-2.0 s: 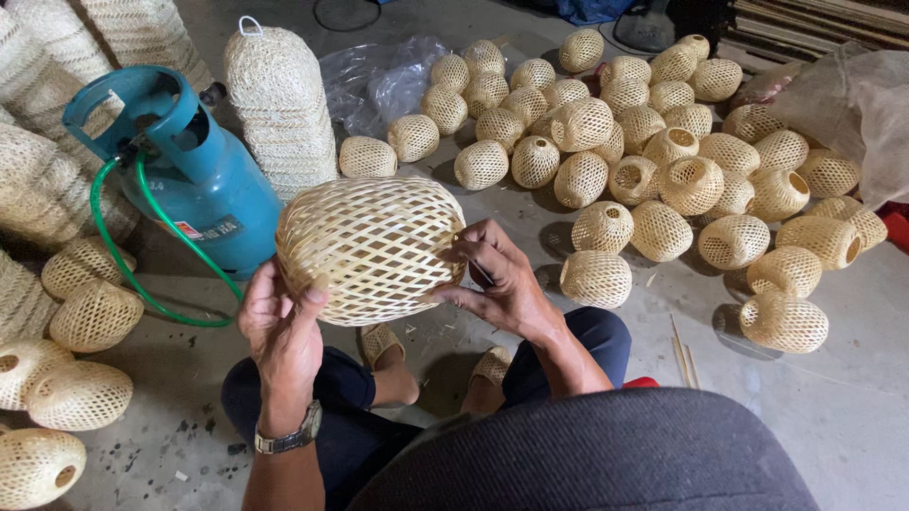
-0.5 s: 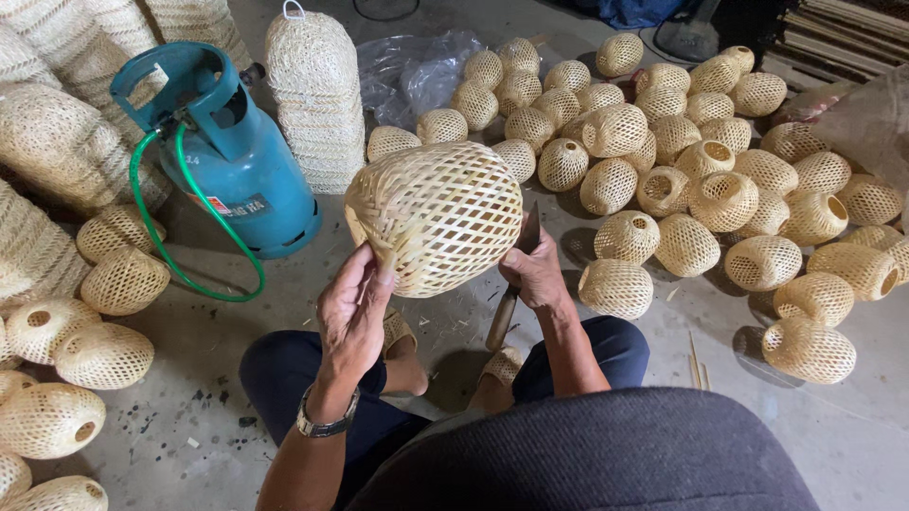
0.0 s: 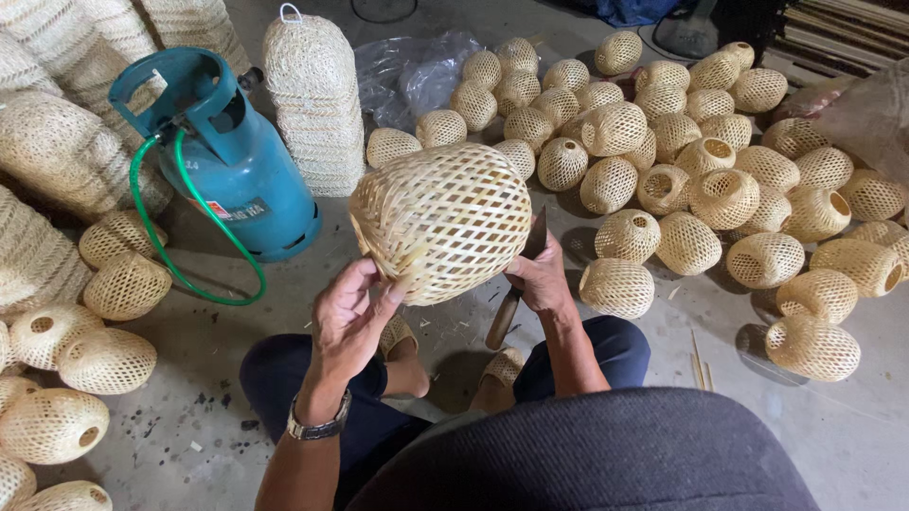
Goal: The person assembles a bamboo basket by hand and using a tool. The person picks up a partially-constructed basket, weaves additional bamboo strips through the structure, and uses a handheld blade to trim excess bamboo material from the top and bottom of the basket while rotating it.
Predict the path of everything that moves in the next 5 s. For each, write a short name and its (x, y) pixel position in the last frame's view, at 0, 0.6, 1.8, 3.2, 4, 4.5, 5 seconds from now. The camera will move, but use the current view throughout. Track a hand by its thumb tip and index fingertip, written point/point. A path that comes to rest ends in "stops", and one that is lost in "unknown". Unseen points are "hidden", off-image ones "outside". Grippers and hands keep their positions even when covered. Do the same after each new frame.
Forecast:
woven bamboo basket: (440, 223) (438, 224) (444, 235) (441, 248) (426, 236) stops
wooden-handled knife: (518, 281) (521, 283) (529, 279) (528, 287) (512, 293) (523, 295) (520, 304)
left hand: (402, 287)/(401, 264) (388, 279)/(372, 248) (403, 284)/(384, 245) (395, 305)/(393, 246) (408, 311)/(393, 259) (411, 315)/(393, 253) (413, 324)/(394, 262)
right hand: (501, 260)/(505, 218) (502, 275)/(502, 226) (520, 266)/(513, 220) (521, 272)/(510, 237) (481, 286)/(486, 268) (471, 296)/(470, 271) (468, 297)/(473, 277)

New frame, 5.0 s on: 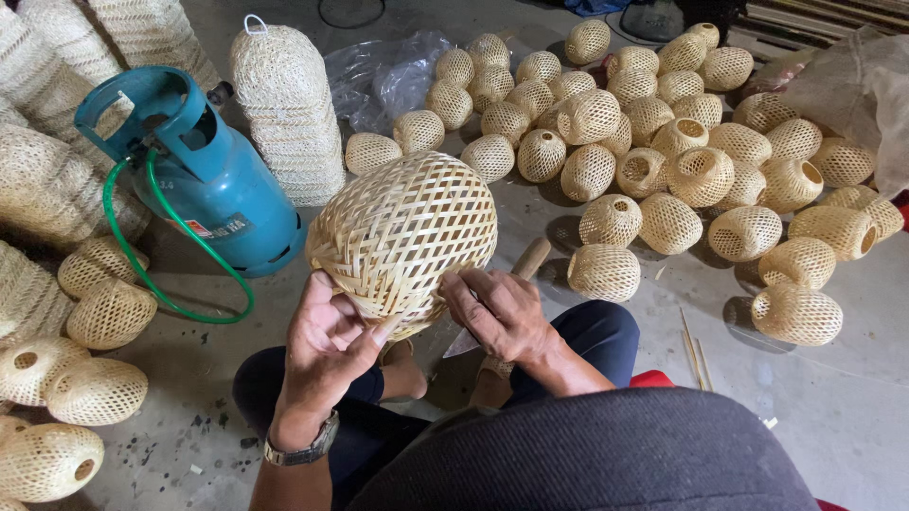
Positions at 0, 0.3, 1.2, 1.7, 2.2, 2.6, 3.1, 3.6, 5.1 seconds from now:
wooden-handled knife: (497, 298) (498, 297) (495, 302) (487, 302) (485, 313) (483, 323) (481, 318) (474, 327) hidden
left hand: (390, 327)/(367, 266) (391, 321)/(363, 265) (398, 325)/(365, 268) (398, 313)/(367, 262) (388, 311)/(362, 263) (396, 317)/(363, 271) (393, 318)/(361, 269) (389, 314)/(360, 271) (371, 296)/(357, 259)
right hand: (445, 295)/(447, 275) (443, 292)/(445, 272) (444, 303)/(448, 283) (444, 302)/(445, 277) (446, 306)/(437, 284) (442, 313)/(441, 290) (436, 323)/(427, 296) (436, 315)/(426, 290) (431, 331)/(428, 289)

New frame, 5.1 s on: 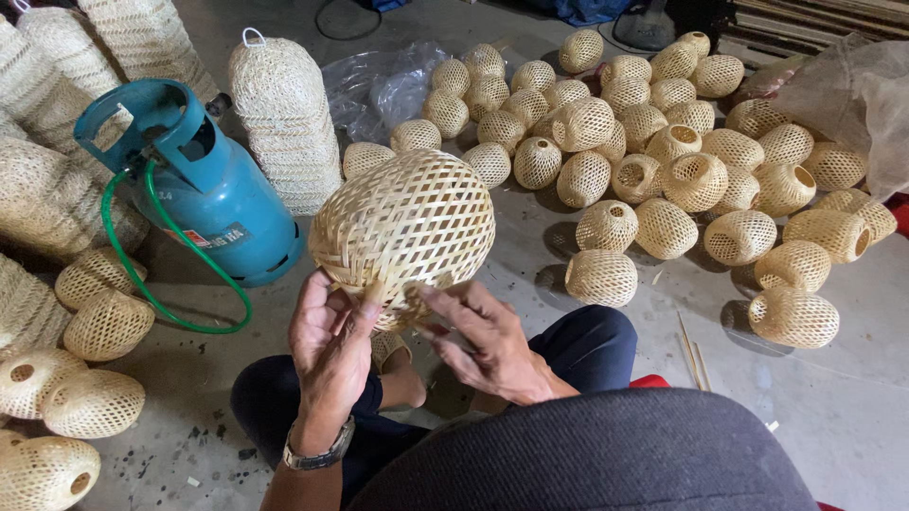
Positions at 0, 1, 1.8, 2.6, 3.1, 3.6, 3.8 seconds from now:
woven bamboo basket: (402, 236) (412, 237) (411, 242) (407, 257) (398, 242) stops
wooden-handled knife: hidden (497, 287) (499, 292) (498, 297) (506, 304) (486, 315) (482, 315)
left hand: (372, 300)/(358, 264) (398, 317)/(382, 267) (388, 318)/(345, 258) (388, 332)/(366, 267) (381, 317)/(355, 263) (390, 316)/(361, 264) (390, 316)/(357, 264)
right hand: (432, 335)/(428, 293) (487, 265)/(484, 217) (483, 279)/(488, 221) (485, 283)/(483, 227) (475, 277)/(491, 240) (447, 311)/(437, 284) (443, 306)/(433, 282)

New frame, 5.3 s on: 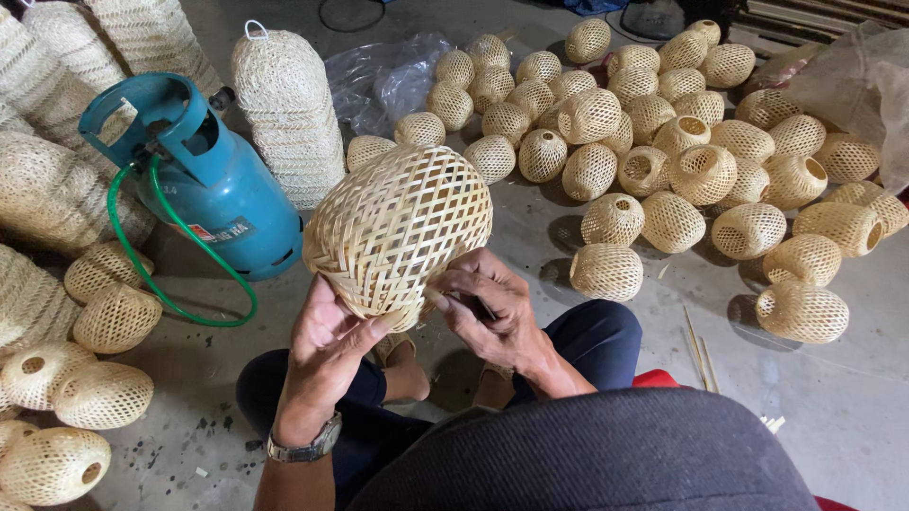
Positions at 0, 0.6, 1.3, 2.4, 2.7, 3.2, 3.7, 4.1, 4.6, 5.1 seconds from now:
woven bamboo basket: (398, 234) (395, 232) (396, 234) (405, 235) (406, 239) (408, 241) (404, 242) (426, 244) (430, 244) (425, 239)
wooden-handled knife: (479, 308) (477, 303) (480, 298) (458, 317) (461, 315) (463, 315) (513, 277) stops
left hand: (389, 318)/(373, 249) (388, 316)/(366, 247) (388, 316)/(369, 249) (389, 312)/(375, 243) (388, 312)/(372, 244) (388, 305)/(375, 250) (378, 299)/(367, 239) (393, 290)/(387, 232) (403, 296)/(392, 232) (394, 292)/(383, 239)
right hand: (438, 301)/(432, 287) (437, 304)/(431, 285) (443, 304)/(427, 290) (445, 318)/(440, 282) (437, 307)/(439, 283) (437, 304)/(440, 287) (500, 255)/(501, 234) (513, 233)/(489, 227) (516, 233)/(493, 221) (509, 236)/(494, 219)

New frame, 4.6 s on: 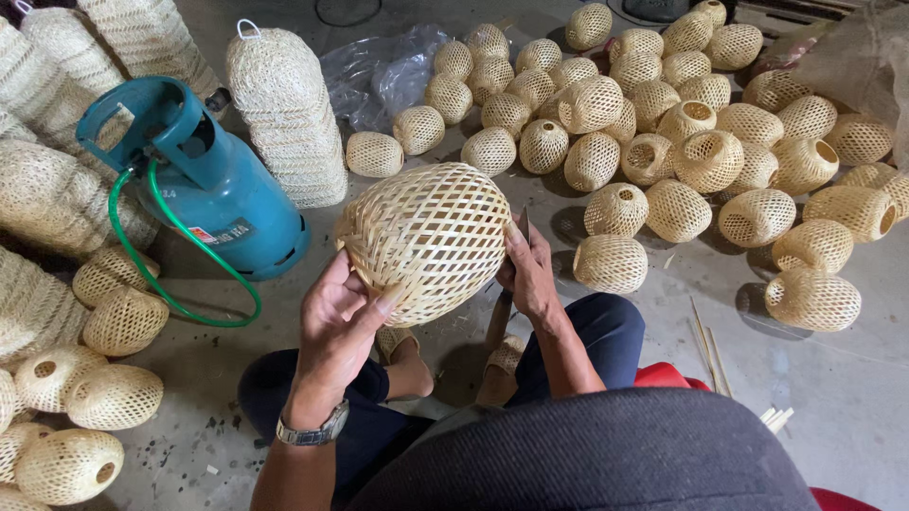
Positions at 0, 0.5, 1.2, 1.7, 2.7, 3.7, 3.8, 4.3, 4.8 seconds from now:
woven bamboo basket: (425, 244) (419, 239) (349, 208) (347, 206) (406, 243) (420, 225) (419, 226) (426, 233) (428, 231)
wooden-handled knife: (508, 287) (511, 280) (476, 315) (457, 338) (517, 277) (505, 268) (503, 267) (509, 276) (512, 272)
left hand: (395, 298)/(384, 233) (387, 294)/(376, 241) (375, 287)/(358, 251) (386, 304)/(366, 274) (361, 281)/(364, 267) (407, 299)/(392, 268) (400, 307)/(382, 263) (403, 303)/(400, 290) (397, 298)/(393, 277)
right hand: (512, 230)/(490, 218) (505, 234)/(491, 216) (465, 292)/(459, 243) (437, 290)/(434, 231) (481, 224)/(479, 199) (503, 238)/(488, 200) (504, 242)/(490, 194) (512, 250)/(485, 204) (505, 263)/(496, 202)

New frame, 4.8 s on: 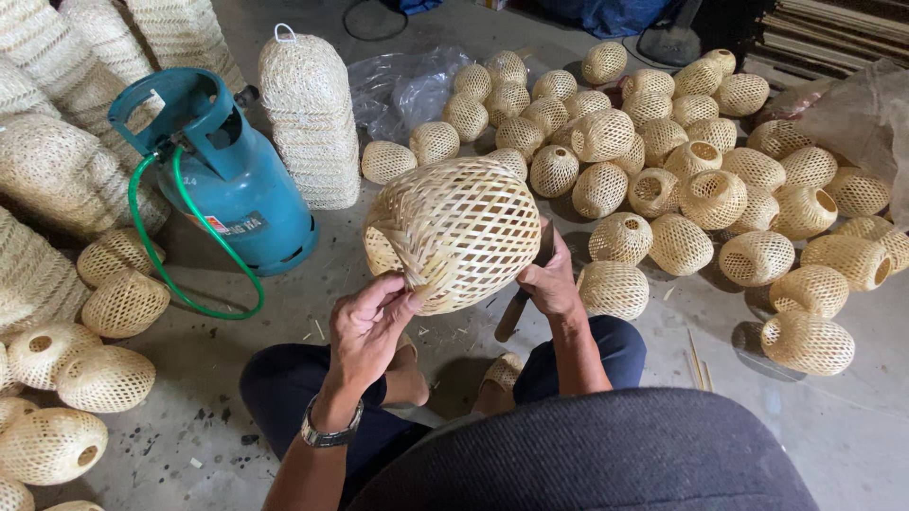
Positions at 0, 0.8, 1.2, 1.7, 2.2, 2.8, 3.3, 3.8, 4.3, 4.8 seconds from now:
woven bamboo basket: (452, 236) (450, 232) (443, 230) (441, 236) (438, 231) (429, 239) (424, 247) (406, 223) (404, 225) (409, 233)
wooden-handled knife: (527, 282) (534, 276) (528, 281) (529, 285) (527, 287) (521, 284) (531, 304) (531, 298) (532, 291) (537, 293)
left hand: (418, 296)/(415, 277) (407, 289)/(418, 273) (416, 283)/(411, 267) (415, 300)/(403, 267) (372, 255)/(374, 257) (344, 262)/(357, 247) (350, 269)/(359, 246) (333, 262)/(346, 259) (334, 263)/(336, 246) (336, 259)/(343, 254)
right hand: (523, 273)/(516, 215) (522, 267)/(523, 207) (508, 271)/(515, 210) (506, 278)/(509, 218) (486, 290)/(506, 246) (475, 302)/(490, 247) (491, 278)/(498, 228) (520, 253)/(513, 216) (473, 281)/(477, 228) (473, 287)/(456, 247)

